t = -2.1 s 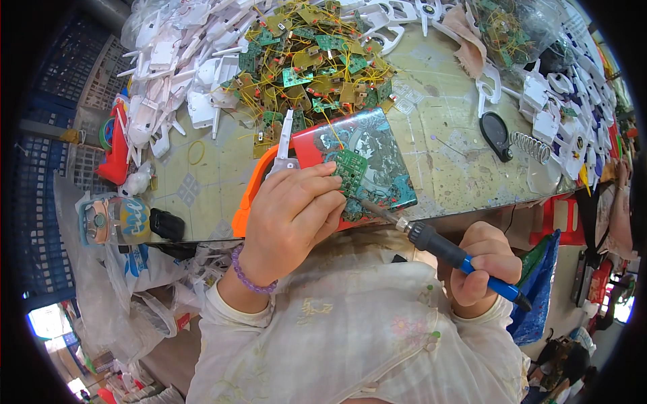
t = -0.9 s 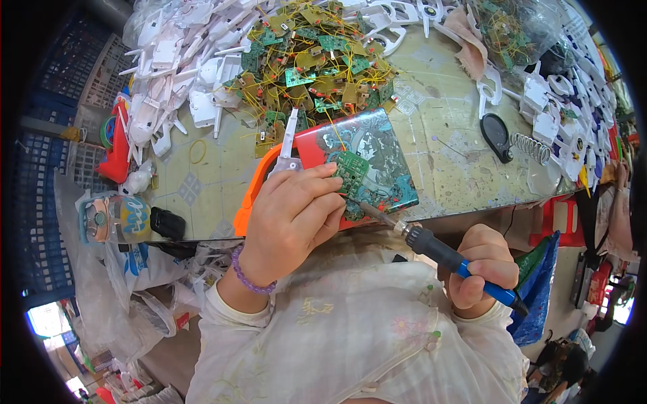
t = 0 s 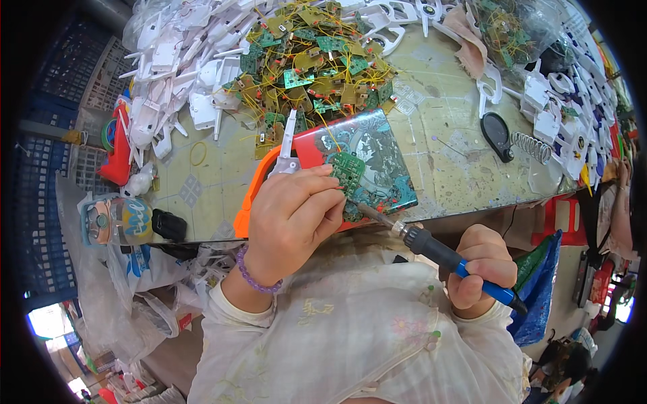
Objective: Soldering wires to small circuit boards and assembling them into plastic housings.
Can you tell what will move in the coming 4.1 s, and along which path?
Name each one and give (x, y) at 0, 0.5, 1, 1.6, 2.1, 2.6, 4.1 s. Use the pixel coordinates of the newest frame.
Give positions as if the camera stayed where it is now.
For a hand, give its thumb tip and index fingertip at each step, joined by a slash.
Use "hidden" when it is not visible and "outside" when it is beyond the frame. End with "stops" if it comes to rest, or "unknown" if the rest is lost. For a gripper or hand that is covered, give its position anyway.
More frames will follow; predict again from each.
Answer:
blue and black soldering iron: (430, 247) (434, 250) (428, 250) (437, 251) (456, 242) (467, 233) (551, 217)
small green circuit board: (346, 173) (346, 173) (347, 174) (346, 174) (345, 171) (342, 173) (332, 175)
right hand: (466, 293)/(474, 264) (467, 297)/(475, 269) (449, 289)/(471, 267) (461, 299)/(475, 271) (496, 283)/(497, 260) (509, 263)/(508, 245) (572, 243)/(566, 245)

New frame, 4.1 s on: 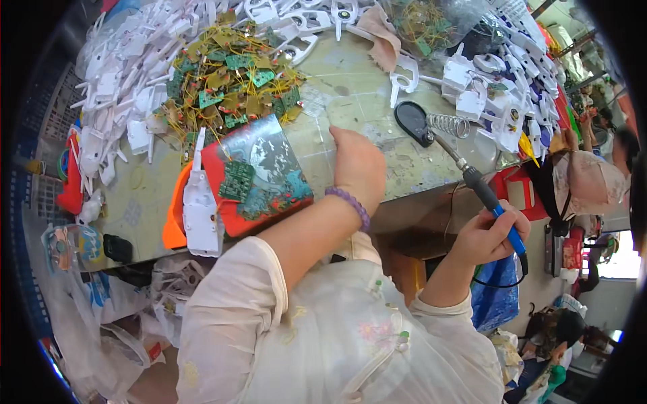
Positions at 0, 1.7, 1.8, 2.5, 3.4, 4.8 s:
blue and black soldering iron: (481, 189) (480, 210) (478, 208) (477, 205) (476, 205) (378, 207)
left hand: (363, 155)/(355, 144) (393, 170)/(392, 166) stops
right hand: (513, 209)/(507, 214) (510, 230)/(506, 228) (507, 228)/(503, 227) (505, 222)/(501, 222) (504, 221)/(500, 222) (432, 196)/(421, 202)

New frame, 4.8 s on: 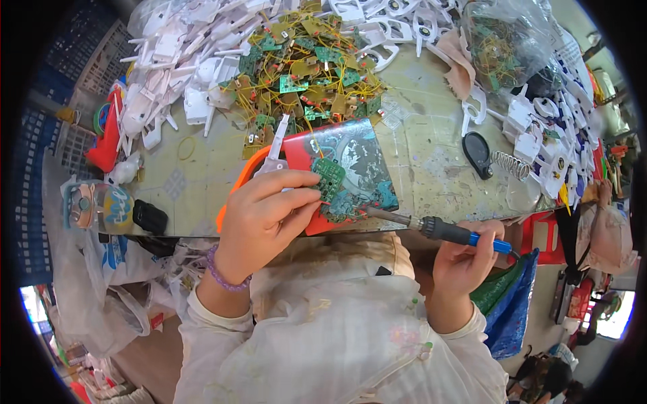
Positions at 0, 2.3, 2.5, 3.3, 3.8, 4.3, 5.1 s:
blue and black soldering iron: (443, 230) (422, 233) (423, 232) (449, 226) (448, 227) (447, 228) (426, 237)
right hand: (492, 230)/(480, 233) (464, 247)/(462, 236) (467, 246)/(464, 234) (493, 240)/(486, 234) (490, 240)/(484, 236) (491, 240)/(484, 236) (474, 255)/(469, 246)

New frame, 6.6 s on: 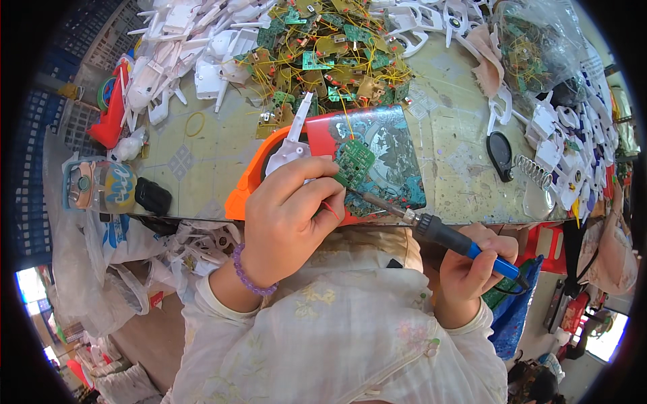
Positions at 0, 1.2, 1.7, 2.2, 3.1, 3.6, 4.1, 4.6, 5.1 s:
blue and black soldering iron: hidden (438, 235) (437, 235) (442, 236) (427, 252) (437, 248) (444, 245) (457, 239) (459, 235)
left hand: (333, 193)/(334, 185) (331, 196)/(329, 189) (329, 196)/(327, 193) (327, 195)/(327, 192) (329, 196)/(327, 193) (328, 196)/(325, 193) (329, 199)/(327, 191) (324, 218)/(331, 206) (325, 205)/(323, 196)

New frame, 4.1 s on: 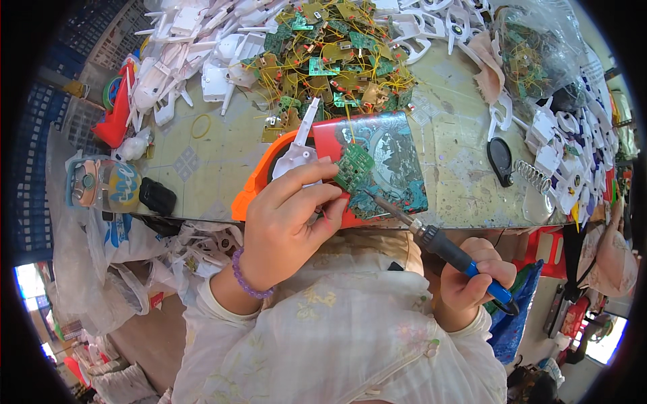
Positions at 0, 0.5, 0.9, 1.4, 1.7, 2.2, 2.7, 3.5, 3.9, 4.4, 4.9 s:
blue and black soldering iron: (445, 247) (458, 242) (460, 238) (458, 239) (450, 237) (441, 236) (439, 236) (427, 251) stops
white plastic housing with wires: (296, 160) (296, 160) (299, 162) (301, 139) stops
left hand: (335, 202)/(333, 194) (329, 220)/(336, 208) (331, 208)/(329, 199) (339, 190)/(340, 184) (336, 192)/(336, 187) (337, 192)/(337, 187) (336, 192)/(336, 187) (337, 187)/(340, 179) stops
right hand: (481, 284)/(483, 267) (498, 270)/(496, 258) (502, 265)/(497, 252) (500, 267)/(499, 253) (490, 269)/(490, 255) (479, 271)/(482, 255) (478, 269)/(479, 253) (447, 300)/(461, 275) stops

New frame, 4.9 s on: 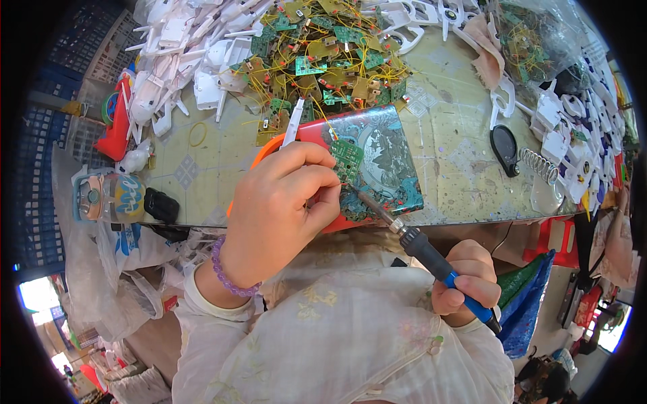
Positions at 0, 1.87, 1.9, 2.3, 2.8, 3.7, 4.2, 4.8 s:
blue and black soldering iron: (425, 252) (437, 251) (437, 250) (439, 251) (440, 248) (434, 250) (426, 251) (418, 254)
small green circuit board: (346, 162) (346, 160) (346, 160) (346, 159) (348, 152) (329, 178) stops
white plastic housing with wires: (288, 141) (294, 168) (294, 167) (295, 169) (293, 221) (294, 166) stops
left hand: (327, 188)/(327, 181) (325, 185)/(323, 179) (326, 185)/(324, 178) (332, 189)/(328, 180) (329, 175)/(322, 167) (314, 207)/(306, 198) (309, 209)/(303, 200) (308, 209)/(303, 200)
right hand: (443, 306)/(460, 280) (453, 298)/(476, 275) (453, 297)/(476, 274) (455, 297)/(477, 274) (457, 296)/(480, 272) (471, 289)/(478, 265) (463, 293)/(471, 265) (451, 302)/(462, 271)

